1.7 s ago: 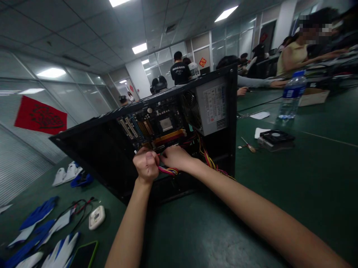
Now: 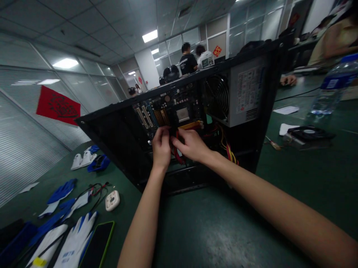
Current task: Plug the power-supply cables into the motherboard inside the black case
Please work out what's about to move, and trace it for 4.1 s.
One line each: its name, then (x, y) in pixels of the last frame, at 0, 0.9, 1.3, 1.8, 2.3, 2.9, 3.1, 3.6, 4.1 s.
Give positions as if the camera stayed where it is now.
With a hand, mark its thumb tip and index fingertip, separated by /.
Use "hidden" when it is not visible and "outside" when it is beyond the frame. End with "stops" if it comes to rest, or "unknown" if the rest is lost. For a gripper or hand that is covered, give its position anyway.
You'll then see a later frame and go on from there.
multicolored motherboard power cable bundle with black connector: (177, 153) (184, 148) (181, 141) (183, 147) (182, 146) (182, 148) (181, 149) (184, 154) (187, 154)
left hand: (167, 131)/(171, 132) (177, 136)/(173, 123) (178, 137)/(180, 130) (178, 135)/(177, 138) (177, 139)/(177, 141) (179, 139)/(179, 143) (182, 143)/(183, 144) (181, 143)/(182, 144) (179, 145)/(177, 146)
right hand: (171, 138)/(173, 141) (184, 121)/(186, 133) (184, 121)/(183, 128) (180, 125)/(180, 131) (181, 127)/(182, 132) (179, 127)/(181, 133) (178, 128)/(180, 134) (182, 132)/(181, 137) (187, 139)/(189, 142)

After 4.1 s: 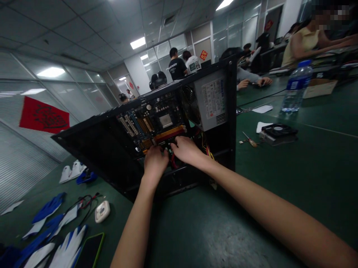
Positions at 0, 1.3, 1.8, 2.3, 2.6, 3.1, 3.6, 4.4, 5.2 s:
left hand: (165, 150)/(164, 151) (165, 150)/(165, 150) (167, 150)/(167, 149) (170, 150)/(170, 149) stops
right hand: (172, 144)/(174, 147) (172, 147)/(176, 150) (176, 149)/(181, 150) (177, 151)/(182, 152) (175, 148)/(181, 150) (177, 146)/(180, 148) stops

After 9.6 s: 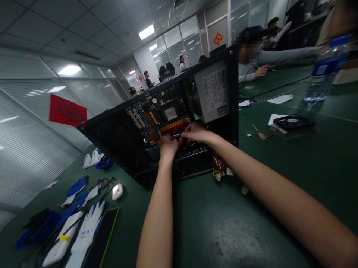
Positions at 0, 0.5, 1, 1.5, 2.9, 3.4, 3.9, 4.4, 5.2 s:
right hand: (181, 136)/(185, 138) (181, 136)/(185, 138) (183, 134)/(184, 137) (182, 136)/(184, 138) (180, 136)/(178, 139) (181, 136)/(178, 135) stops

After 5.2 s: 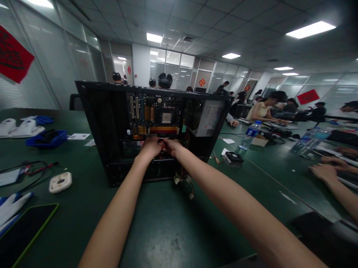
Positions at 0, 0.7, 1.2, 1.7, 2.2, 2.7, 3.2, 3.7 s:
multicolored motherboard power cable bundle with black connector: (163, 147) (163, 147) (165, 150) (169, 150) (170, 148) (166, 149) (176, 149) (159, 164)
left hand: (161, 143)/(162, 142) (161, 143)/(163, 143) (156, 141)/(160, 140) (168, 145)/(167, 150) (170, 145)/(166, 153) (168, 142)/(167, 151) (173, 140)/(169, 152) (165, 151)/(148, 163)
right hand: (163, 139)/(164, 139) (162, 139)/(160, 140) (173, 137)/(174, 140) (172, 147)/(173, 149) (170, 150)/(171, 151) (166, 150)/(163, 152) (173, 125)/(175, 134) (160, 148)/(162, 153)

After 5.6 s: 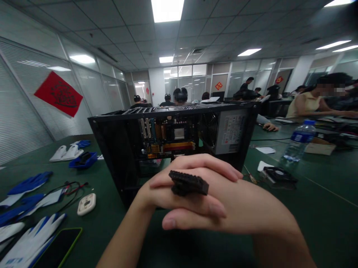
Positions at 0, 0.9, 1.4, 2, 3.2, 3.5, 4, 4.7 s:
multicolored motherboard power cable bundle with black connector: (189, 184) (198, 163) (200, 166) (223, 181) (233, 161) (237, 161) (224, 158) (240, 146)
left hand: (233, 205)/(236, 181) (200, 175)/(210, 159) (207, 176)/(212, 158) (218, 184)/(215, 184) (195, 145)/(198, 159) (202, 151)/(205, 161) (206, 153)/(210, 141) (197, 136)/(210, 145)
right hand: (164, 232)/(147, 193) (186, 187)/(171, 182) (187, 196)/(169, 191) (229, 220)/(187, 209) (269, 131)/(238, 132) (254, 133)/(227, 137) (229, 144)/(224, 149) (258, 107)/(248, 116)

